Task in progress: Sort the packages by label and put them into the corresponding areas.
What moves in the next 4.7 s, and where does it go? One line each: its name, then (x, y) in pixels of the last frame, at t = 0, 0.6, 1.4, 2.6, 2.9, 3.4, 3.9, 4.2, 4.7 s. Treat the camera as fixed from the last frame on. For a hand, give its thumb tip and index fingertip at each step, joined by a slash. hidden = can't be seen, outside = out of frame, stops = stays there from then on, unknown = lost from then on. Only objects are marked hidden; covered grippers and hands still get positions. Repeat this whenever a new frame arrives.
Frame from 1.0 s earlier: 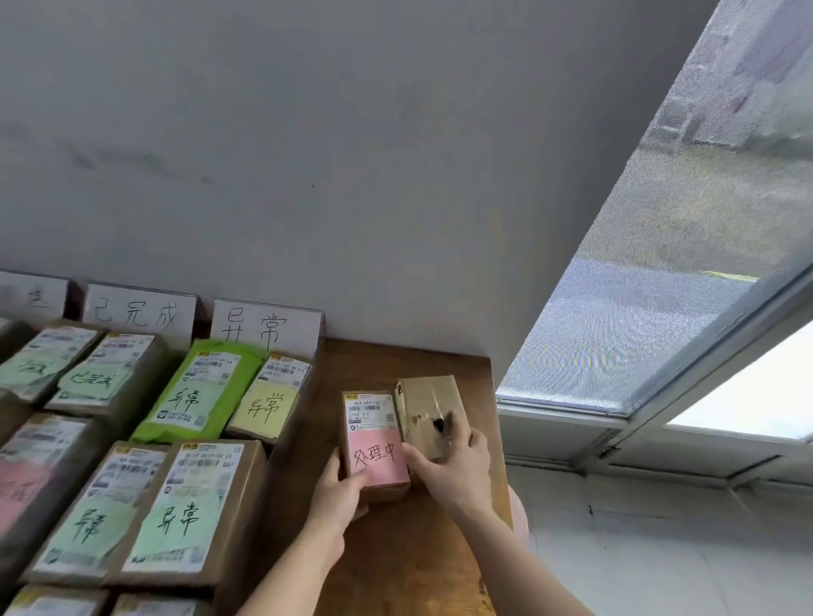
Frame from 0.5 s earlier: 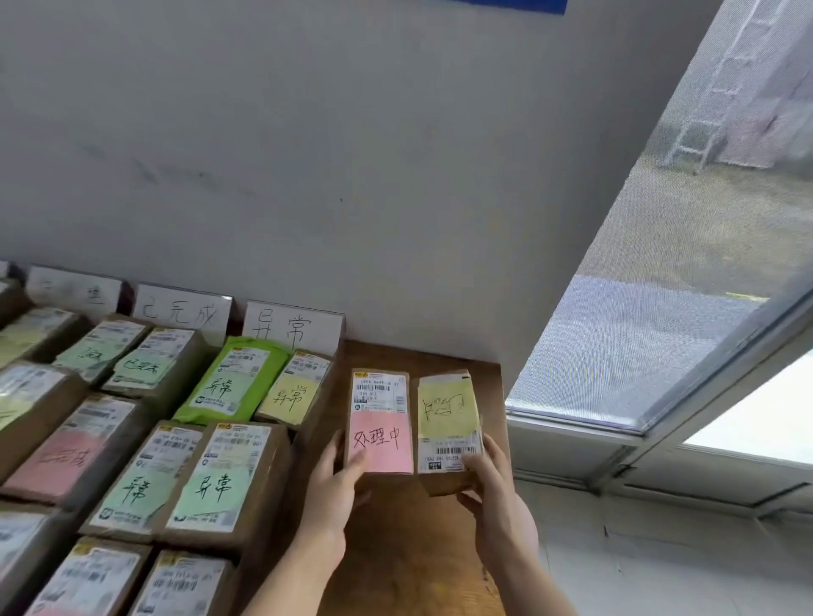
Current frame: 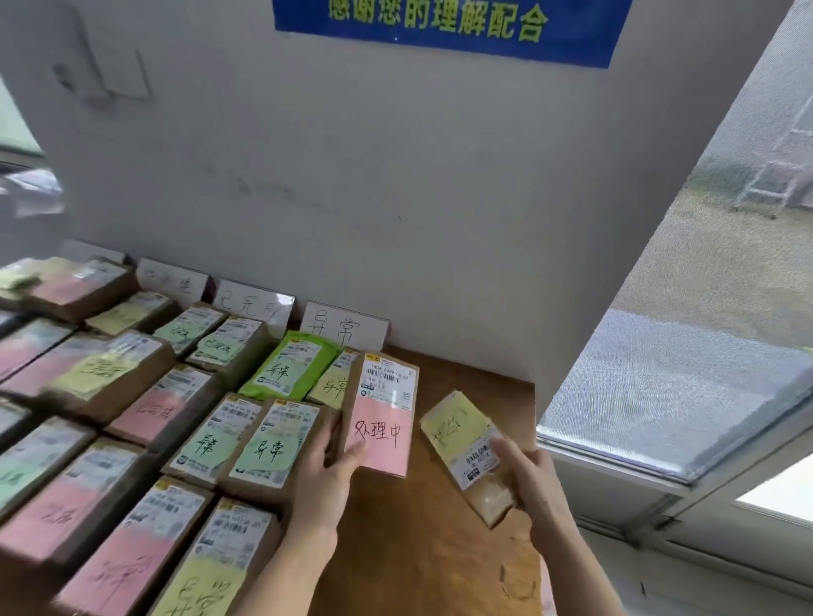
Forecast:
cardboard box with pink 处理中 note: (381, 415) (407, 466) (391, 421) (59, 410) (46, 378) (42, 322) (31, 315) (21, 322) outside
cardboard box with yellow 已完成 note: (467, 453) (462, 521) (452, 457) (153, 418) (146, 382) (156, 345) (168, 379) (172, 377) (189, 370)
left hand: (368, 438)/(348, 409) (390, 472)/(376, 442) (371, 434)/(359, 416) (17, 437)/(32, 414) (8, 403)/(25, 386) (9, 335)/(23, 325) outside/(14, 316) outside/(7, 326) outside
right hand: (483, 444)/(493, 452) (466, 432)/(484, 427) (454, 470)/(464, 440) (125, 441)/(172, 410) (119, 398)/(165, 380) (124, 344)/(163, 345) (136, 374)/(166, 380) (137, 371)/(184, 365) outside/(33, 305)

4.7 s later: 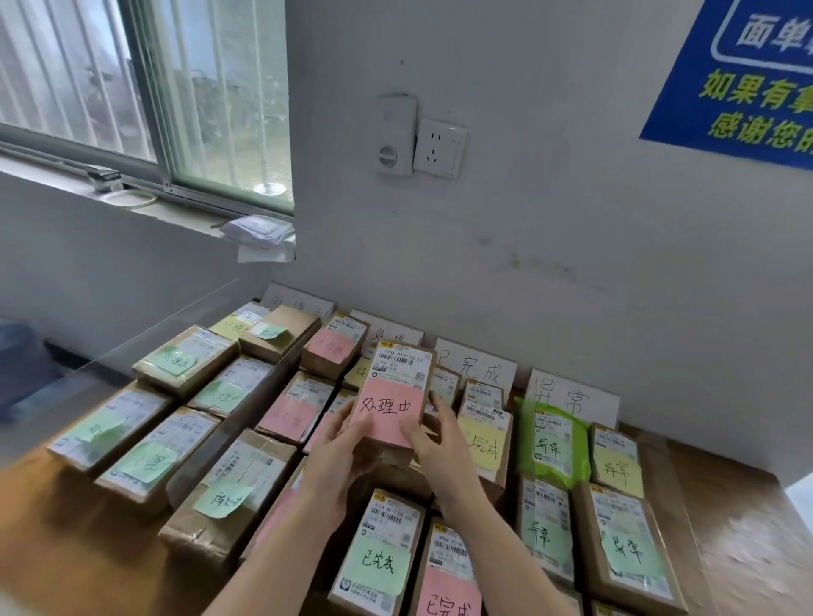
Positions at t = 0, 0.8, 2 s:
cardboard box with pink 处理中 note: (393, 395) (279, 371) (228, 290)
left hand: (373, 419)/(368, 403) (251, 382)/(260, 370) (204, 296)/(217, 300)
right hand: (398, 407)/(425, 384) (283, 394)/(313, 377) (229, 309)/(234, 299)

